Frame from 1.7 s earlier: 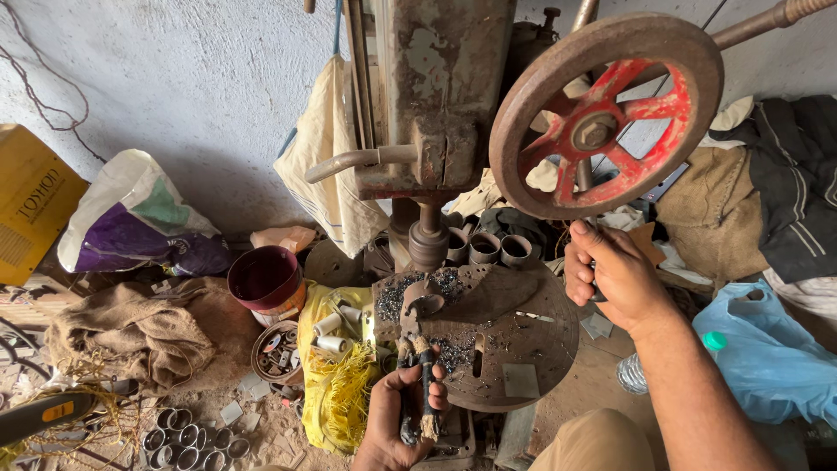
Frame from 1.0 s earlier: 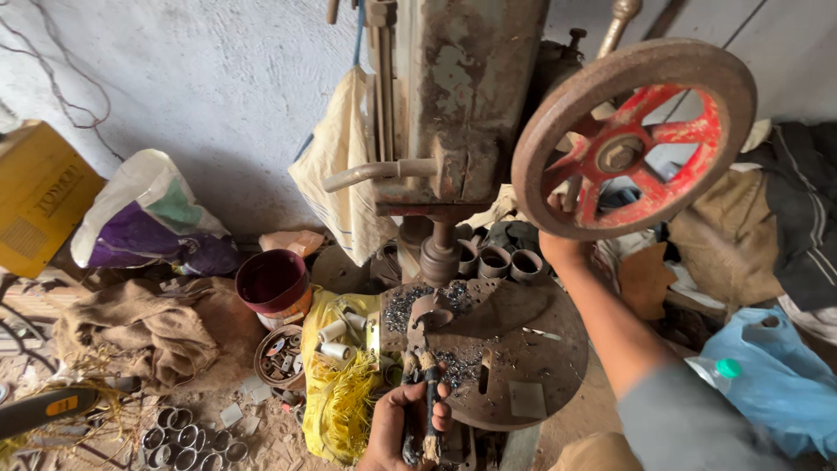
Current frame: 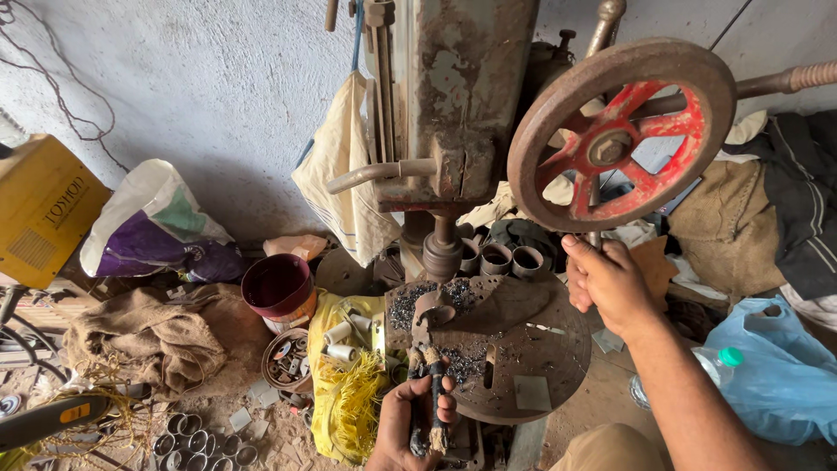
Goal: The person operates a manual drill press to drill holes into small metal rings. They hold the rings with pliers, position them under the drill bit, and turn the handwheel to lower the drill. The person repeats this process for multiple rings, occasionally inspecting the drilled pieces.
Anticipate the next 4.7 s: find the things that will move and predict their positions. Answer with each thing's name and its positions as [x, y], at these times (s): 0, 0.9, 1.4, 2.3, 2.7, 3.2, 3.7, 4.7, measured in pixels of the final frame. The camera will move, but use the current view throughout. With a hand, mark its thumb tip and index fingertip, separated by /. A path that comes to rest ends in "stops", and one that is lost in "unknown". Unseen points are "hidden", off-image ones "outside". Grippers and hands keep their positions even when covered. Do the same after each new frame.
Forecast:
spoked metal feed lever of the drill press: [595, 222] [587, 202] stops
left hand: [427, 381]/[444, 362] [427, 385]/[446, 364] [428, 384]/[451, 368] [431, 382]/[450, 374] [430, 380]/[449, 376] [433, 386]/[450, 379] stops
right hand: [569, 238]/[587, 271] [538, 185]/[546, 194] [545, 176]/[552, 187] [544, 177]/[553, 188] [543, 174]/[554, 186] [545, 173]/[556, 186] [544, 172]/[556, 186] [556, 163]/[570, 179]

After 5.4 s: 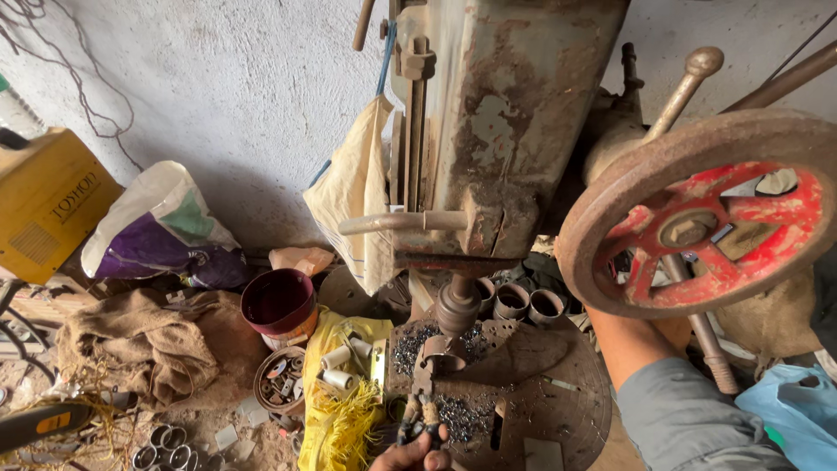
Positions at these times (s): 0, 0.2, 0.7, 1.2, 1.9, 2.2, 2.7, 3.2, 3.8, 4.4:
pliers with wrapped black handles: [421, 409] [428, 414] [430, 416] [431, 426] outside outside outside outside outside outside
small metal ring: [443, 355] [449, 363] [451, 357] [451, 363] [441, 411] [466, 469] outside [540, 463] [516, 462] outside
spoked metal feed lever of the drill press: [621, 255] [632, 267] [623, 270] [685, 299] [650, 307] stops
left hand: [419, 439]/[437, 433] [410, 431]/[428, 425] [431, 442]/[451, 440] [436, 445]/[452, 446] outside outside outside outside outside outside
right hand: [589, 211]/[600, 232] [593, 219]/[604, 241] [576, 277]/[597, 303] [686, 335]/[657, 343] [670, 426]/[622, 416] outside/[500, 464] outside outside outside outside

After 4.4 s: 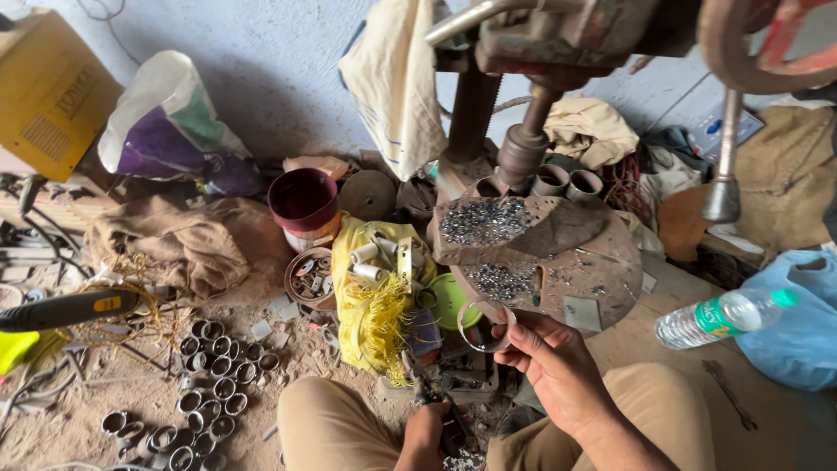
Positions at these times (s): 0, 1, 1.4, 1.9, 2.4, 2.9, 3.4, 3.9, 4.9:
pliers with wrapped black handles: [424, 390] [404, 384] [396, 382] [403, 398] [415, 393] [417, 395] [434, 365] [426, 380] [486, 397]
small metal ring: [585, 183] [585, 183] [585, 183] [585, 183] [608, 198] [580, 188] [580, 278] [546, 311] [503, 325]
left hand: [444, 402]/[453, 403] [449, 373]/[457, 377] [428, 398]/[436, 403] [425, 408]/[433, 411] [448, 396]/[455, 396] [445, 391]/[451, 387] [450, 398]/[453, 381] [443, 411]/[447, 393] [492, 451]/[504, 417]
right hand: [522, 331]/[503, 325] outside/[340, 422] outside/[420, 459] unknown

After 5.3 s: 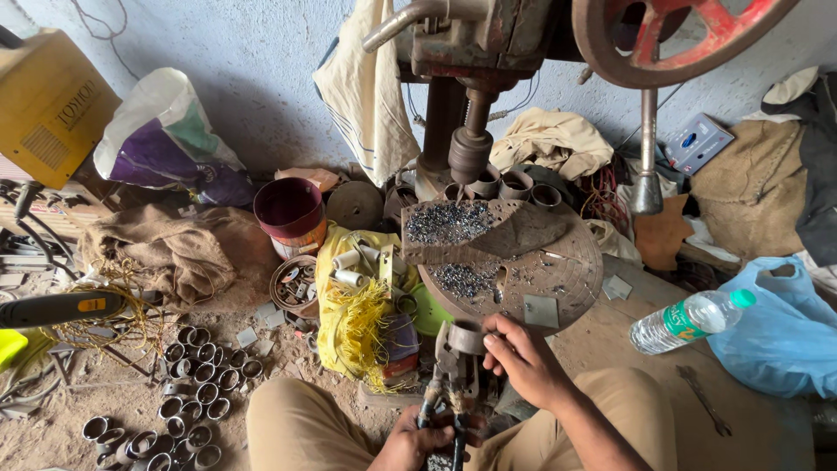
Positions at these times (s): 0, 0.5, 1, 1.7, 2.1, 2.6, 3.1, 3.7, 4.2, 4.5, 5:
pliers with wrapped black handles: [447, 386] [444, 383] [436, 379] [449, 383] [458, 383] [463, 392] [465, 387] [461, 371] [437, 286] [442, 276] [446, 268]
small metal ring: [467, 338] [466, 335] [459, 319] [467, 316] [474, 319] [477, 323] [480, 326] [476, 319] [442, 245] [452, 235] [454, 232]
left hand: [448, 438]/[467, 407] [448, 430]/[462, 411] [431, 412]/[464, 397] [444, 425]/[478, 403] [466, 423]/[494, 402] [484, 425]/[507, 403] [491, 424]/[513, 402] [473, 410]/[491, 386] [426, 292]/[459, 302] [433, 273]/[461, 292] [438, 266]/[465, 282]
right hand: [488, 338]/[481, 339] [484, 331]/[480, 336] [473, 330]/[471, 303] [489, 325]/[488, 298] [504, 326]/[495, 295] [512, 331]/[502, 299] [518, 334]/[506, 299] [516, 327]/[505, 296] [622, 292]/[605, 276] [720, 165]/[722, 179] [645, 116]/[648, 139]

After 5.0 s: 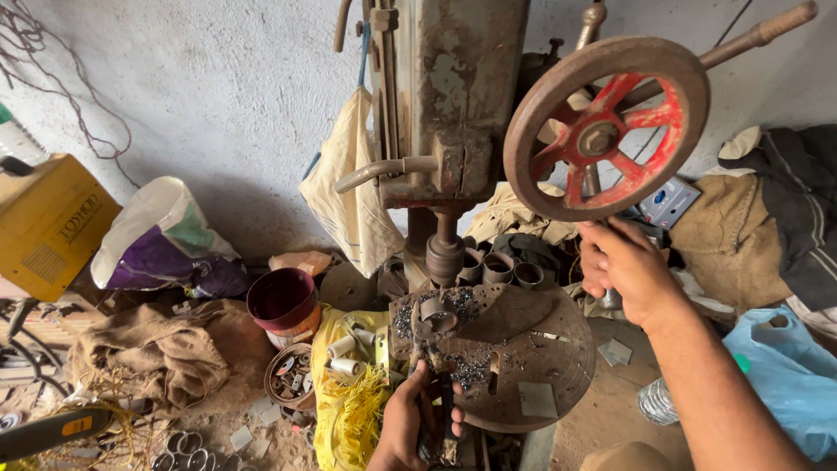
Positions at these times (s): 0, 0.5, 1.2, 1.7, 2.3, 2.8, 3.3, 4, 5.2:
left hand: [419, 362]/[446, 376] [422, 362]/[456, 367] [423, 362]/[451, 369] [435, 376]/[460, 366] [436, 384]/[458, 369] [437, 381]/[458, 367] [437, 383]/[457, 371] stops
right hand: [583, 224]/[589, 243] [573, 236]/[574, 242] [567, 243]/[581, 263] [569, 243]/[578, 261] [565, 244]/[571, 258] [563, 243]/[572, 261] [562, 249]/[567, 258] [560, 248]/[572, 264] [561, 249]/[575, 266]

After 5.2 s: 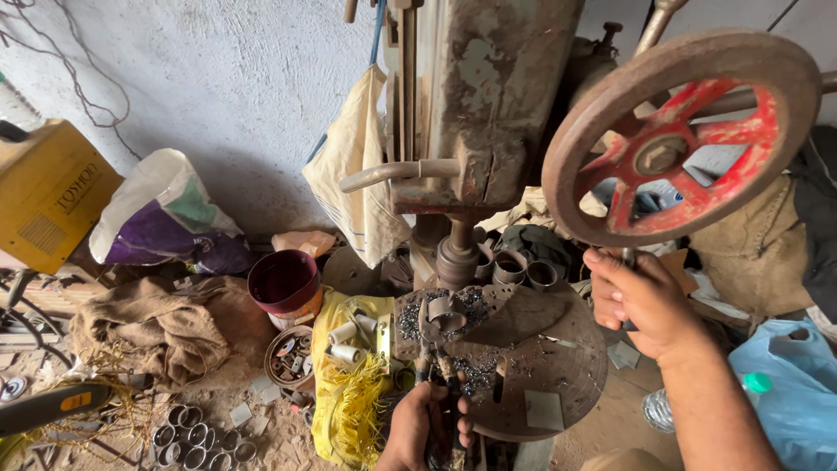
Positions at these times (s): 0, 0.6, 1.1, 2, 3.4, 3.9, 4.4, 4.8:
spoked metal feed lever of the drill press: [628, 249] [593, 205] [612, 207] [608, 210] [585, 194] [597, 208] [638, 237] [624, 235]
left hand: [439, 388]/[463, 379] [443, 403]/[461, 391] [434, 386]/[455, 377] [437, 401]/[455, 382] [453, 401]/[467, 380] stops
right hand: [593, 255]/[607, 275] [581, 197]/[593, 181] [559, 200]/[564, 191] [585, 178]/[594, 170] [567, 178]/[571, 170] [573, 211]/[570, 225] [608, 251]/[628, 289] [593, 243]/[611, 279]

